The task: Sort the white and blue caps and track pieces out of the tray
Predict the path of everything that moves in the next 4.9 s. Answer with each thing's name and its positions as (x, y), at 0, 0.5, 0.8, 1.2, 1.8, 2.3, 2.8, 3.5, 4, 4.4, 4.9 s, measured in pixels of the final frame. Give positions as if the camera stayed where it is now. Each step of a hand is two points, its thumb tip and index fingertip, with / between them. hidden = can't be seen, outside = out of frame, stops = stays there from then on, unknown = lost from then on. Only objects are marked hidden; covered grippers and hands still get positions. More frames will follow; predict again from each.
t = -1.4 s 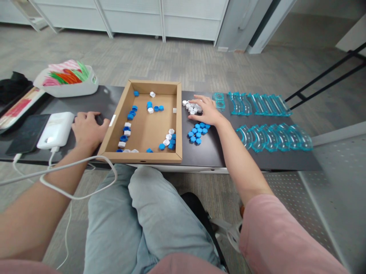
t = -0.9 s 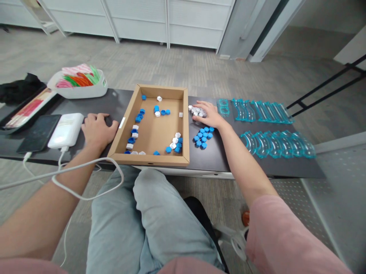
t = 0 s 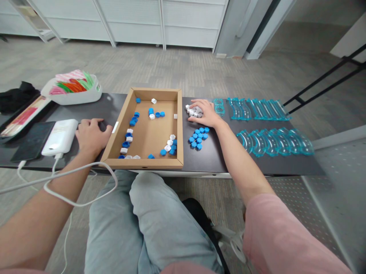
white hexagonal cap: hidden hidden (207, 92) (197, 103) hidden hidden hidden hidden hidden hidden hidden
blue hexagonal cap: (157, 115) (157, 115) (157, 115) (157, 115) (157, 115) (157, 115) (157, 115) (158, 119) (218, 136) (209, 145) hidden
right hand: (188, 119)/(187, 110) (188, 117)/(191, 117) (197, 92)/(198, 84) (193, 106)/(194, 103) (189, 120)/(189, 111) (188, 113)/(187, 102) (191, 103)/(190, 100) (159, 121)/(156, 117) (215, 139)/(212, 136) (207, 148)/(206, 144) (186, 124)/(184, 121)

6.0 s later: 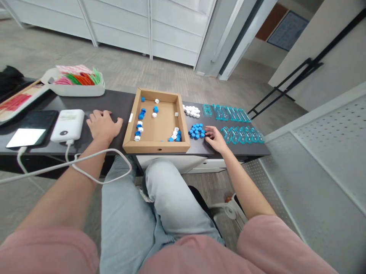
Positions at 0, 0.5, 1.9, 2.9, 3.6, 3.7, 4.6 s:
blue hexagonal cap: (156, 108) (156, 108) (167, 105) (193, 141) stops
blue hexagonal cap: hidden hidden hidden hidden (190, 124) (198, 136) hidden
left hand: (118, 118)/(109, 114) (114, 118)/(104, 108) (169, 110)/(171, 106) (159, 116)/(157, 115) (188, 126)/(192, 123) (195, 136)/(200, 134) (122, 109)/(123, 105)

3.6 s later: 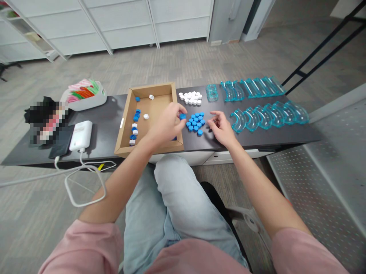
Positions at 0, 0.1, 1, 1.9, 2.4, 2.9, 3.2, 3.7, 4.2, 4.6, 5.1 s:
blue hexagonal cap: (182, 116) (194, 129) hidden hidden hidden hidden hidden hidden hidden hidden hidden
white hexagonal cap: hidden hidden hidden (174, 129) (167, 115) (205, 92) (204, 99) (204, 100) hidden hidden hidden
left hand: (180, 119)/(184, 115) (190, 129)/(197, 126) (116, 114)/(118, 109) (121, 122)/(117, 116) (122, 122)/(118, 116) (122, 122)/(118, 117) (121, 122)/(117, 119) stops
right hand: (204, 121)/(208, 113) (205, 121)/(208, 113) (198, 132)/(201, 120) (174, 130)/(171, 128) (165, 115)/(163, 115) (203, 93)/(204, 93) (203, 99)/(203, 99) (204, 100)/(202, 100) (194, 96)/(196, 90) (182, 106)/(184, 91) (182, 101)/(180, 93)

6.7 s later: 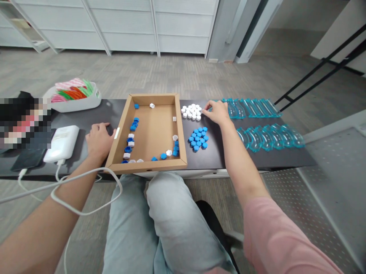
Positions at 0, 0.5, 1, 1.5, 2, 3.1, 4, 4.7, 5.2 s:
white hexagonal cap: (152, 106) (152, 106) (150, 109) (166, 105) (207, 107) hidden hidden hidden hidden
white hexagonal cap: (174, 119) (174, 119) (174, 119) (174, 119) (174, 119) hidden (208, 94) (205, 103) (207, 109)
right hand: (201, 109)/(204, 111) (196, 104)/(196, 107) (151, 112)/(148, 109) (162, 108)/(163, 108) (204, 109)/(205, 106) (166, 120)/(167, 118) (201, 95)/(202, 91) (202, 102)/(203, 104) (203, 107)/(208, 110)

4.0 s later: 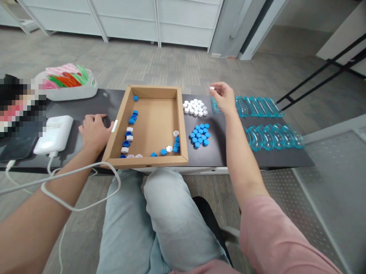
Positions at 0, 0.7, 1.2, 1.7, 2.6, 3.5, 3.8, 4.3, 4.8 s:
cardboard tray: (149, 126) (149, 126) (149, 126) (149, 126) (149, 126) (146, 118) (143, 117) (145, 120) (147, 126)
white hexagonal cap: (212, 89) (208, 98) (210, 105) (207, 100) hidden hidden hidden hidden hidden
left hand: (112, 122)/(105, 116) (113, 121)/(104, 116) (112, 122)/(104, 117) (112, 122)/(105, 118) (85, 118)/(94, 118) (145, 138)/(132, 134) (142, 133)/(128, 130) (144, 136)/(129, 133) (148, 150)/(137, 148)
right hand: (205, 90)/(206, 86) (204, 97)/(205, 100) (205, 102)/(210, 106) (205, 97)/(208, 99) (195, 100)/(194, 95) (192, 99)/(189, 93) (190, 99)/(188, 95) (191, 102)/(187, 99) (189, 102)/(187, 103)

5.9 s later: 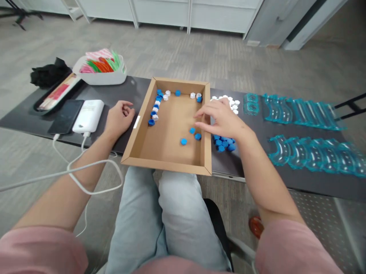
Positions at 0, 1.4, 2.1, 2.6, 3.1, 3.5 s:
blue hexagonal cap: (192, 130) (239, 135) (238, 135) (237, 136) hidden hidden
blue hexagonal cap: (184, 142) (184, 142) (179, 134) (242, 133) hidden hidden
left hand: (132, 110)/(132, 106) (139, 114)/(136, 110) (137, 114)/(135, 110) unknown
right hand: (196, 121)/(193, 118) (243, 134)/(240, 136) (185, 140)/(181, 140) (252, 142)/(246, 135) (223, 131)/(217, 129) (186, 138)/(188, 134)

